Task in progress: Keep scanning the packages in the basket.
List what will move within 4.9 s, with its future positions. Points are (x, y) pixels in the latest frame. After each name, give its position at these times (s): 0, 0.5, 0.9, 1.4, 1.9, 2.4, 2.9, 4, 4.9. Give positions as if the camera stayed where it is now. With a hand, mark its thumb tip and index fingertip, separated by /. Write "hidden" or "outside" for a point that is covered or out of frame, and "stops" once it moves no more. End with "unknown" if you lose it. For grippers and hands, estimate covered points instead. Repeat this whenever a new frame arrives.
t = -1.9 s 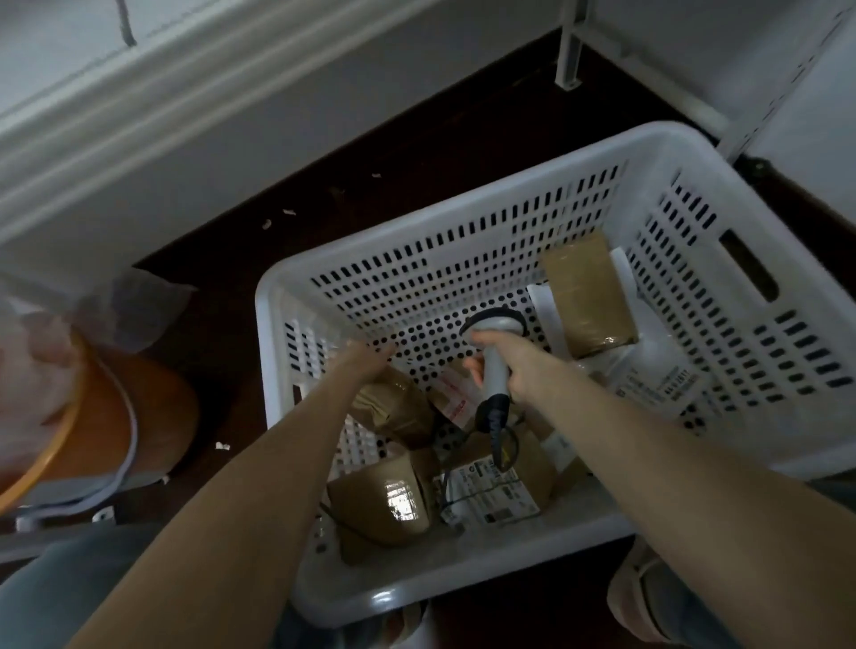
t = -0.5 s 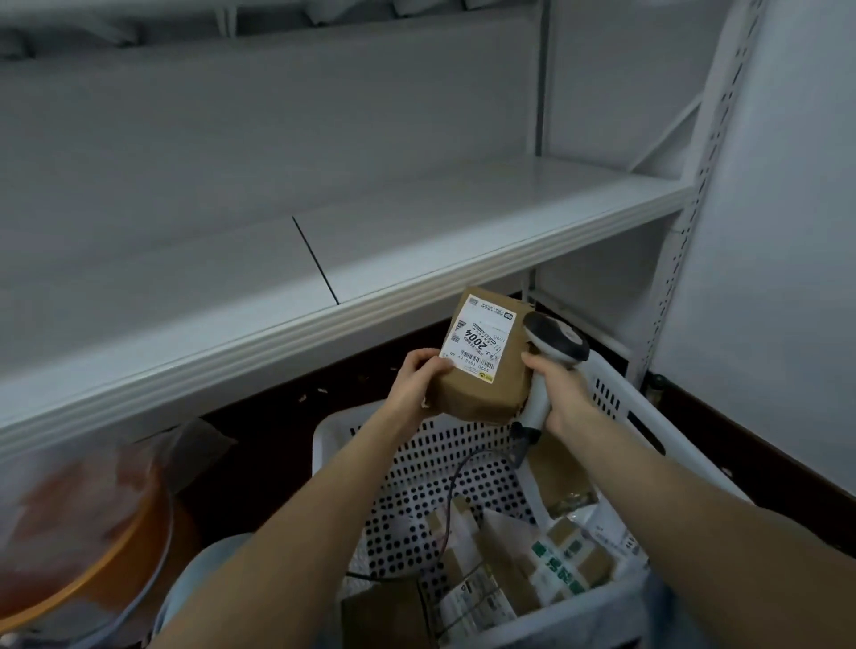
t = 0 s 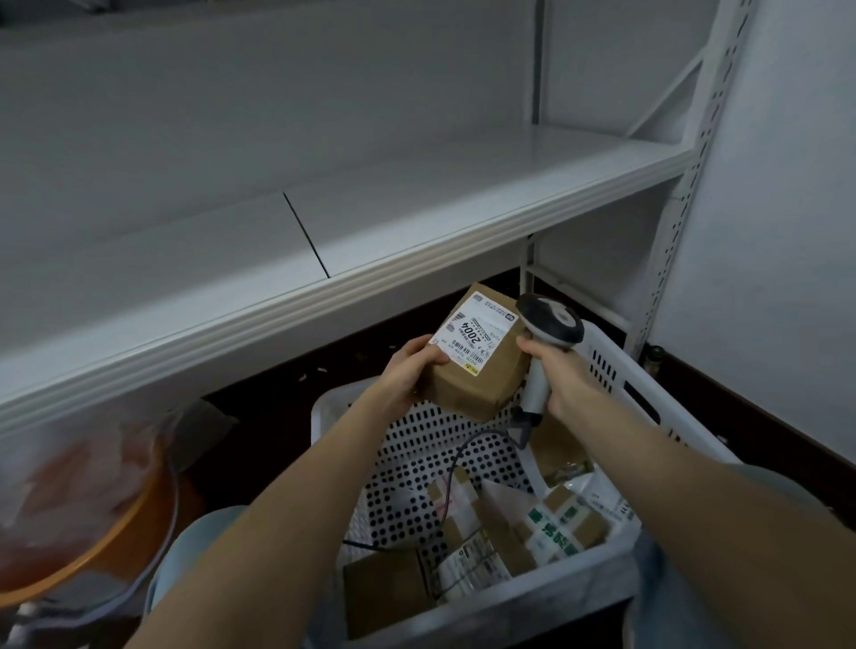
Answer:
gray and black barcode scanner: (542, 353) (547, 355) (532, 356) (540, 360) (537, 380) (541, 376) (522, 379) (503, 384) (507, 383)
brown taped parcel labeled 2004: (477, 352) (460, 362) (445, 342) (442, 364) (460, 357) (468, 358) (442, 349) (444, 344) (446, 340)
left hand: (446, 357)/(444, 339) (417, 334)/(420, 342) (403, 281)/(404, 308) (427, 308)/(412, 324) (412, 265)/(387, 277) (476, 361)/(448, 355) (447, 345)/(417, 347) (451, 349)/(424, 346) (455, 345)/(429, 340)
right hand: (510, 340)/(519, 340) (515, 336)/(516, 340) (497, 343)/(503, 344) (508, 344)/(506, 354) (505, 360)/(500, 372) (507, 364)/(511, 372) (494, 376)/(495, 380) (476, 385)/(476, 395) (480, 386)/(482, 397)

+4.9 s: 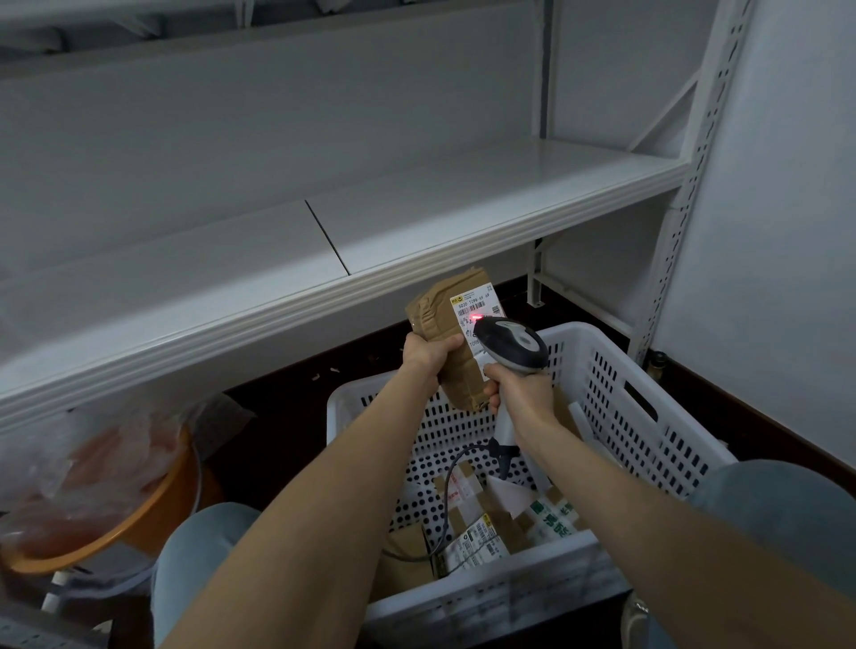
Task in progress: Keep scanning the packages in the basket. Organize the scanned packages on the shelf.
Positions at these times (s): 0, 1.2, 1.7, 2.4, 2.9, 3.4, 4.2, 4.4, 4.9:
gray and black barcode scanner: (510, 371) (499, 367) (498, 366) (489, 372) (494, 379) (497, 375) (543, 363) (544, 358) (526, 360)
brown taped parcel labeled 2004: (455, 335) (447, 335) (445, 334) (431, 342) (432, 343) (436, 341) (446, 328) (455, 331) (464, 344)
left hand: (463, 338)/(439, 335) (457, 336)/(433, 329) (453, 336)/(428, 328) (434, 342)/(409, 335) (434, 342)/(409, 335) (441, 342)/(416, 339) (432, 325)/(415, 328) (419, 317)/(429, 332) (457, 329)/(451, 361)
right hand: (486, 374)/(486, 383) (474, 371)/(475, 382) (474, 371)/(477, 380) (462, 378)/(468, 393) (468, 383)/(472, 392) (472, 379)/(475, 394) (516, 349)/(523, 357) (520, 340)/(525, 348) (490, 361)/(504, 354)

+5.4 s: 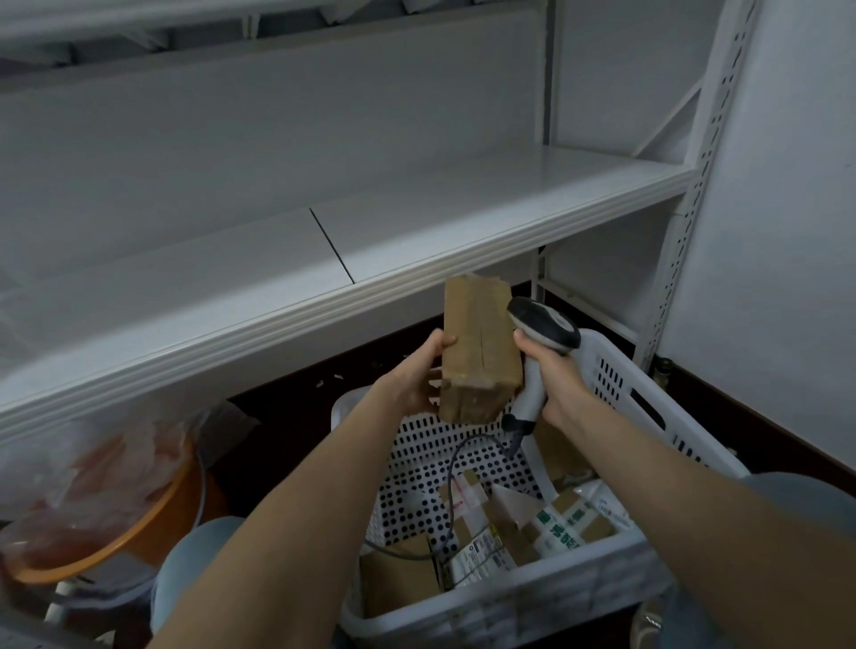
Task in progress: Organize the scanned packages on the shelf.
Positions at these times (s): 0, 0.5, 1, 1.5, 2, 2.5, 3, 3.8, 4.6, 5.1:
gray and black barcode scanner: (538, 357) (543, 364) (534, 357) (555, 365) (526, 353) (529, 354) (537, 359) (546, 354) (511, 381) (507, 382)
brown taped parcel labeled 2004: (479, 348) (479, 361) (475, 346) (455, 354) (462, 356) (474, 358) (480, 369) (478, 345) (458, 340) (454, 339)
left hand: (457, 341)/(461, 360) (451, 366)/(465, 349) (513, 347)/(426, 299) (419, 320)/(429, 335) (438, 320)/(457, 346) (460, 334)/(470, 351) (480, 356)/(459, 351) (464, 355)/(445, 363) (468, 370)/(450, 365) (465, 367)/(446, 362)
right hand: (510, 332)/(510, 339) (508, 348)/(507, 351) (506, 334)/(503, 340) (526, 342)/(522, 359) (494, 348)/(499, 346) (491, 349)/(497, 346) (508, 360)/(511, 357) (516, 355)/(525, 354) (492, 392)/(491, 396) (490, 392)/(487, 398)

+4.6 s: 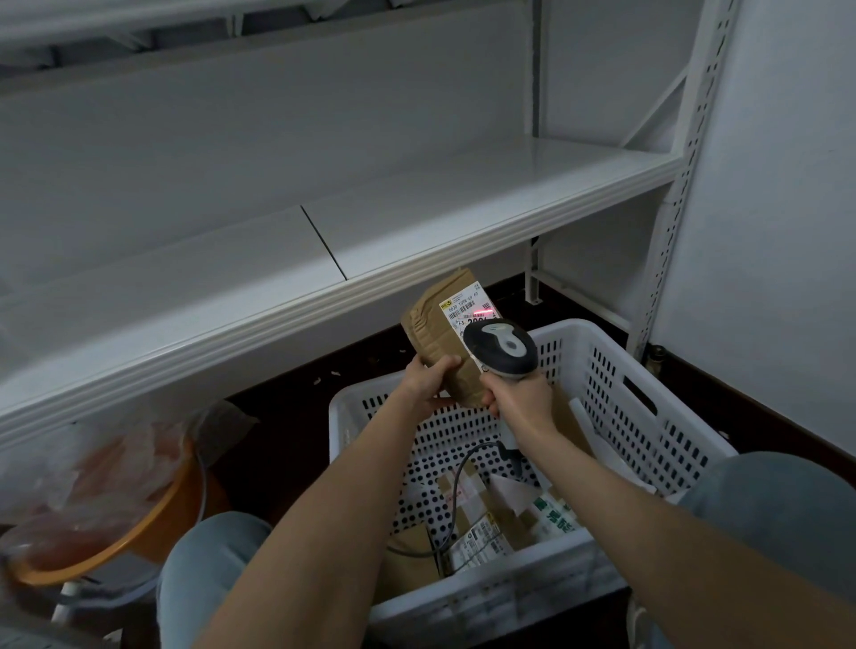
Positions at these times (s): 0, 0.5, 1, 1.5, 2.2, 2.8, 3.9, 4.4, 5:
gray and black barcode scanner: (503, 371) (499, 372) (541, 293) (506, 107) outside outside (585, 324) (546, 441) (533, 464)
brown taped parcel labeled 2004: (451, 332) (447, 331) (457, 269) (405, 25) outside outside hidden hidden hidden
small cardboard box labeled 54-2-3203: (463, 491) (463, 491) (463, 491) (463, 491) (463, 491) (463, 491) (463, 491) (463, 491) (482, 476)
left hand: (461, 361)/(444, 357) (458, 358)/(440, 355) (451, 292)/(434, 283) (416, 84)/(378, 61) outside outside (516, 316)/(518, 319) (488, 446)/(479, 448) (488, 465)/(453, 463)
right hand: (485, 382)/(484, 385) (483, 382)/(480, 388) (512, 285)/(538, 278) (468, 93)/(483, 90) outside outside (562, 304)/(561, 321) (528, 423)/(528, 439) (513, 444)/(512, 462)

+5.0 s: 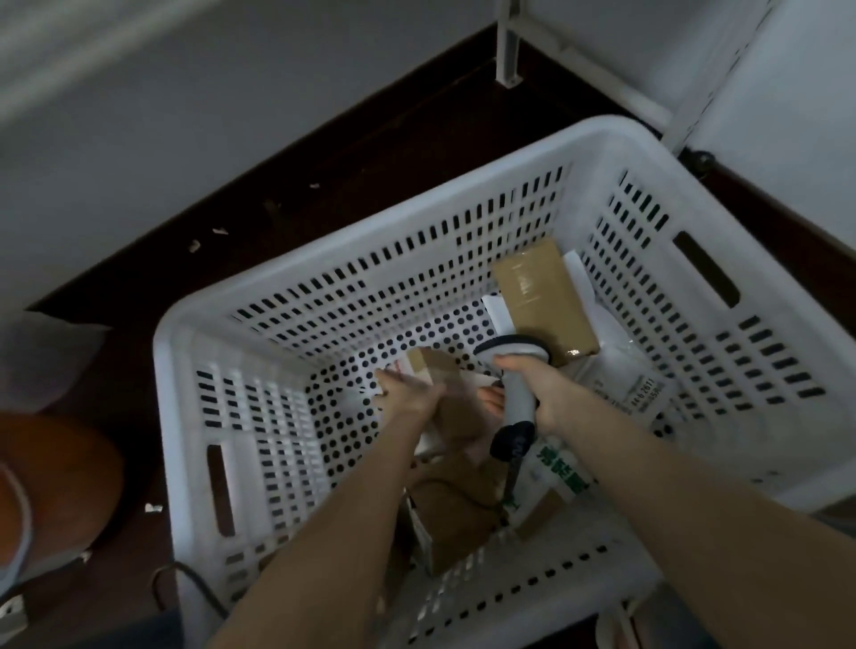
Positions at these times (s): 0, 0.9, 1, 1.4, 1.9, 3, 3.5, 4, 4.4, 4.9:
gray and black barcode scanner: (516, 388) (574, 292) (578, 304) (600, 287) (582, 177) (538, 355) (512, 383) (508, 397) (495, 411) (489, 423)
small cardboard box labeled 54-2-3203: (439, 395) (345, 306) (324, 323) (328, 265) (333, 283) (295, 391) (269, 389) (179, 446) (190, 418) (210, 414)
left hand: (448, 381)/(397, 376) (261, 224)/(360, 266) (224, 210)/(341, 286) (269, 276)/(300, 218) (322, 194)/(405, 246) (234, 212)/(309, 322) (228, 216)/(288, 329) (210, 206)/(255, 347) (198, 197)/(252, 316) (216, 195)/(267, 323)
right hand: (486, 361)/(483, 383) (480, 204)/(484, 253) (484, 223)/(486, 266) (472, 224)/(484, 241) (465, 120)/(502, 162) (438, 356)/(442, 352) (430, 402)/(440, 414) (434, 419)/(436, 436) (438, 443)/(435, 480) (430, 456)/(429, 486)

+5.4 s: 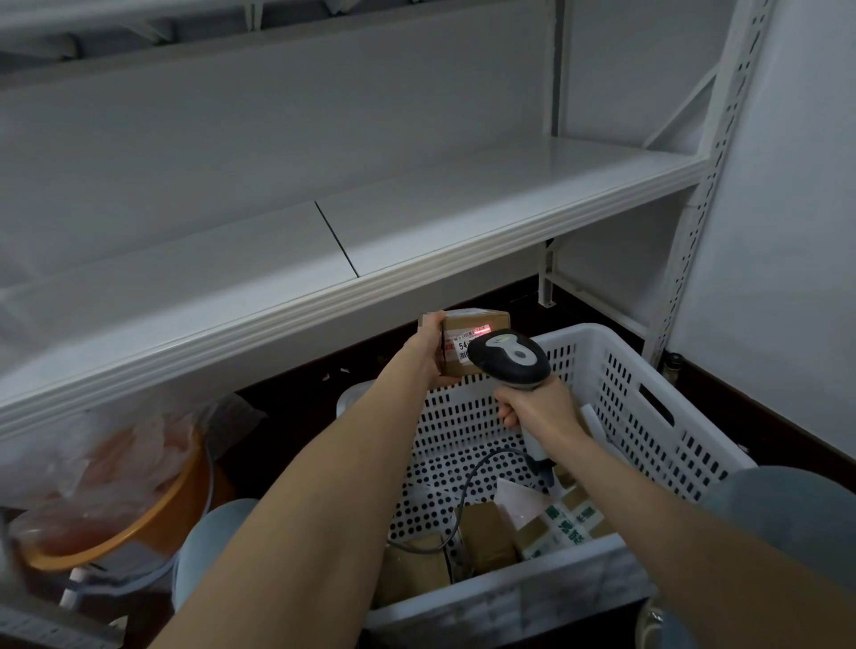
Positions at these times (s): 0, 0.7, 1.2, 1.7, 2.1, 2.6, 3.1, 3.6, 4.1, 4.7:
gray and black barcode scanner: (518, 385) (519, 388) (552, 322) (571, 142) outside outside outside outside outside (593, 376)
small cardboard box labeled 54-2-3203: (471, 343) (472, 346) (483, 299) (487, 78) outside outside outside outside outside hidden
left hand: (455, 315)/(463, 345) (454, 318)/(458, 347) (470, 309)/(466, 313) (461, 126)/(448, 114) outside outside outside outside (509, 23)/(515, 21) (524, 376)/(523, 374)
right hand: (501, 399)/(499, 402) (500, 398)/(499, 404) (521, 315)/(534, 310) (533, 136)/(545, 140) outside outside outside outside outside (566, 352)/(568, 369)

